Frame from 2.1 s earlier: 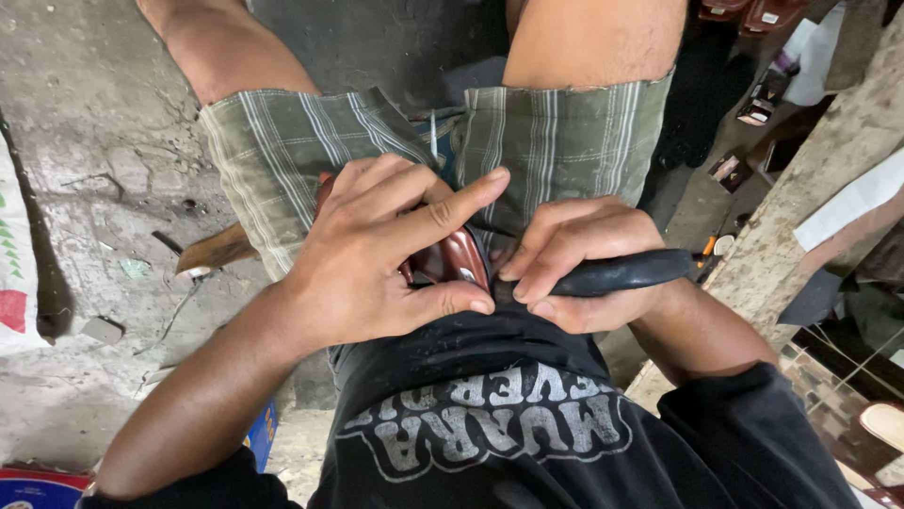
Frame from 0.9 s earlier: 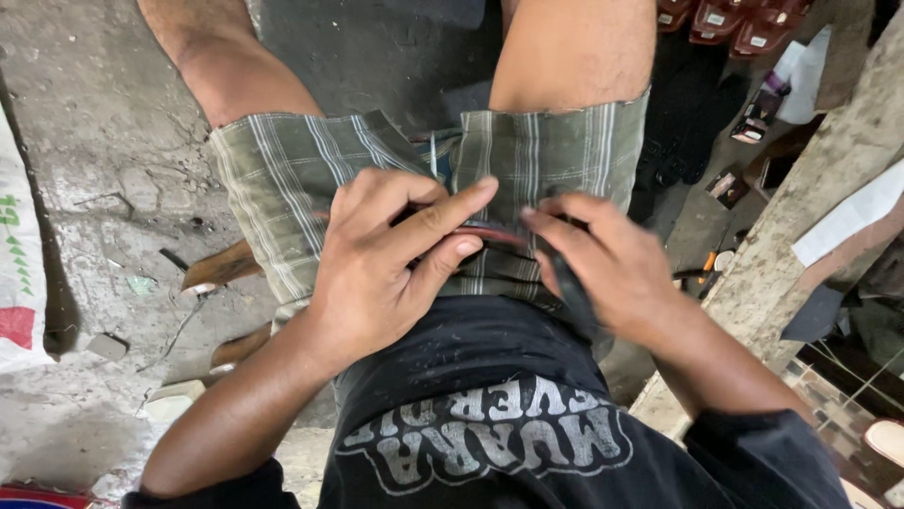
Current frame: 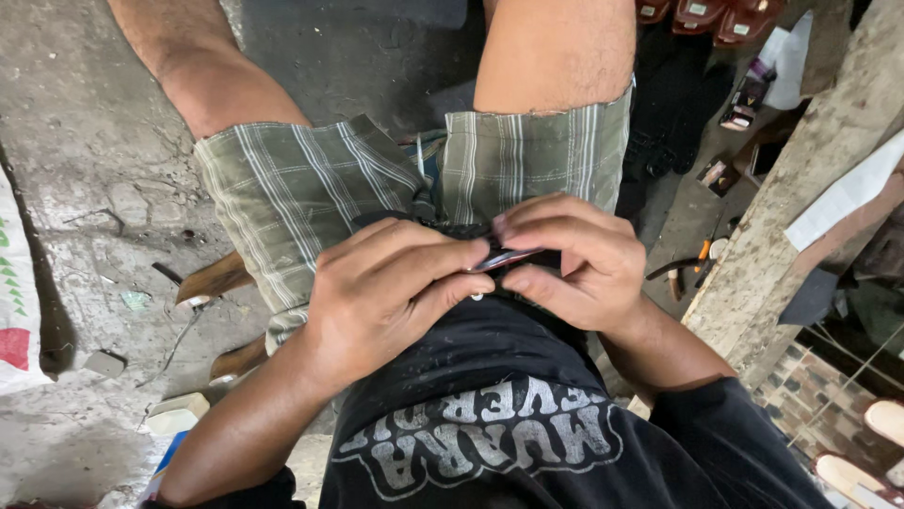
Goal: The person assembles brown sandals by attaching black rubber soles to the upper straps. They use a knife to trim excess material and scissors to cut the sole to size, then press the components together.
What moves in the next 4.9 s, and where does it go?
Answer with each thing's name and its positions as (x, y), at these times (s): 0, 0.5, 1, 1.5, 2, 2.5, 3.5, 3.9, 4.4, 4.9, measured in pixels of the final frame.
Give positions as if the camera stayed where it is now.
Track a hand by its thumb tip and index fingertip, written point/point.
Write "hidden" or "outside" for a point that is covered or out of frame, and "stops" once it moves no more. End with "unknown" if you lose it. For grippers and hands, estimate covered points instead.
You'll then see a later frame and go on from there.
brown strapped sandal with black sole: (473, 257) (441, 225) (477, 276) (423, 248) (453, 225) (474, 217) (491, 214) (489, 214) (491, 228) (519, 234)
black-handled cobbler's hammer: hidden hidden (533, 253) (533, 253) (608, 264) (610, 296) (613, 288) (614, 291) (625, 283) (652, 274)
left hand: (491, 284)/(481, 247) (416, 251)/(274, 123) (414, 250)/(345, 176) (428, 306)/(354, 131) (483, 311)/(443, 157) (502, 313)/(463, 157) (505, 322)/(511, 192) (501, 307)/(506, 199) (497, 306)/(506, 200) (520, 327)/(552, 209)
right hand: (508, 269)/(511, 238) (562, 242)/(566, 216) (586, 319)/(595, 292) (493, 379)/(500, 353) (581, 270)/(599, 225) (564, 315)/(545, 296) (553, 319)/(537, 301) (546, 307)/(538, 292) (553, 307)/(543, 290) (567, 309)/(555, 294)

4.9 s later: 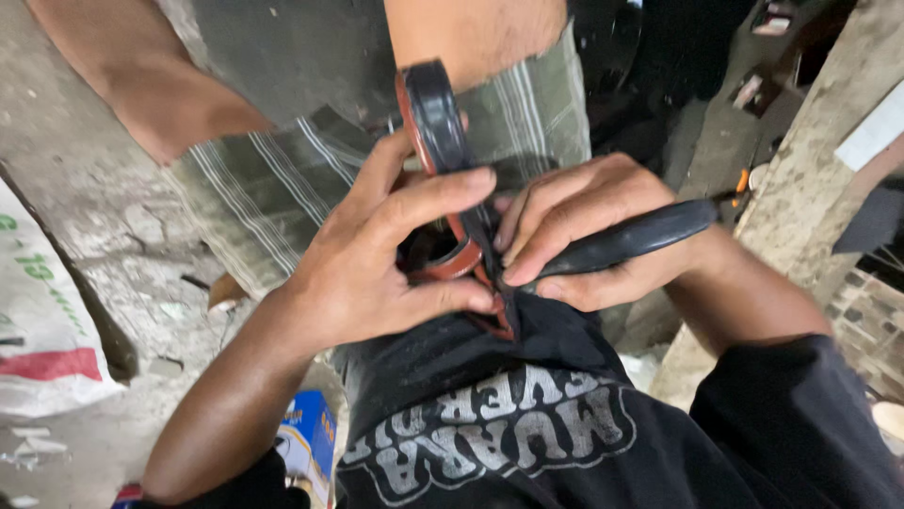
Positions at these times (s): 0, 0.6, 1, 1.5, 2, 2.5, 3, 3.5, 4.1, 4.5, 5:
brown strapped sandal with black sole: (459, 219) (472, 235) (473, 238) (485, 242) (464, 232) (437, 220) (655, 371) (586, 223) (630, 294) outside (666, 416)
black-handled cobbler's hammer: (610, 245) (607, 254) (620, 240) (634, 250) (610, 247) (615, 263) (585, 256) (561, 251) stops
left hand: (483, 317)/(483, 188) (481, 285)/(499, 206) (468, 288)/(456, 176) (482, 292)/(478, 197) (480, 301)/(445, 138) (454, 277)/(338, 102) (428, 312)/(449, 162) (375, 290)/(591, 59) (467, 387)/(561, 199) unknown
right hand: (538, 288)/(520, 275) (522, 285)/(506, 268) (541, 272)/(524, 253) (532, 295)/(506, 270) (548, 293)/(529, 277) (538, 279)/(517, 250) (546, 291)/(548, 195) (808, 42)/(687, 11) outside/(684, 195) unknown

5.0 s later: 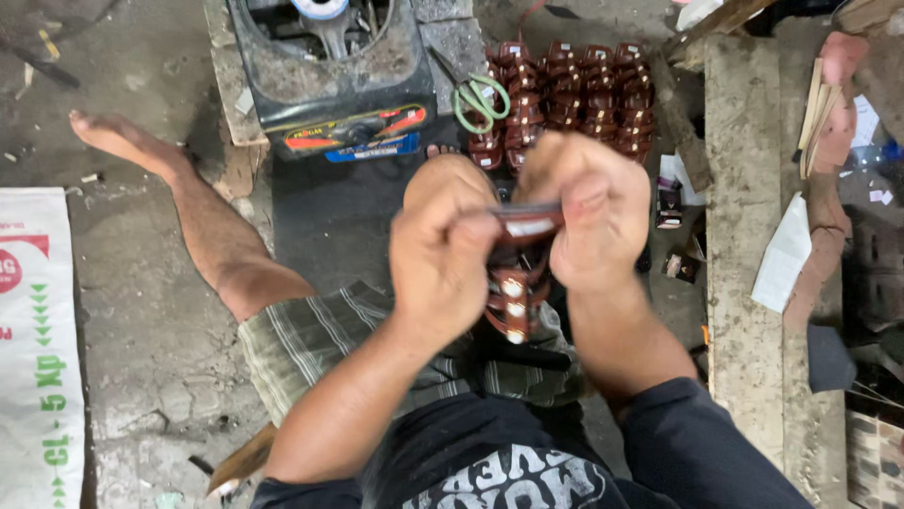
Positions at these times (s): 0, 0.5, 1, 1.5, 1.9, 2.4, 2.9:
brown strapped sandal with black sole: (518, 269) (462, 248) (464, 254) (453, 261) (371, 229) (242, 348) (219, 316)
left hand: (483, 206)/(480, 223) (417, 248)/(425, 224) (435, 258)/(437, 242) (416, 264)/(416, 258) (300, 253)/(354, 204) (194, 380)/(207, 338) (232, 331)/(253, 336)
right hand: (602, 196)/(551, 199) (503, 253)/(492, 237) (491, 257)/(485, 254) (511, 255)/(504, 261) (474, 261)/(468, 253) (504, 199)/(507, 199) (485, 191)/(491, 190)

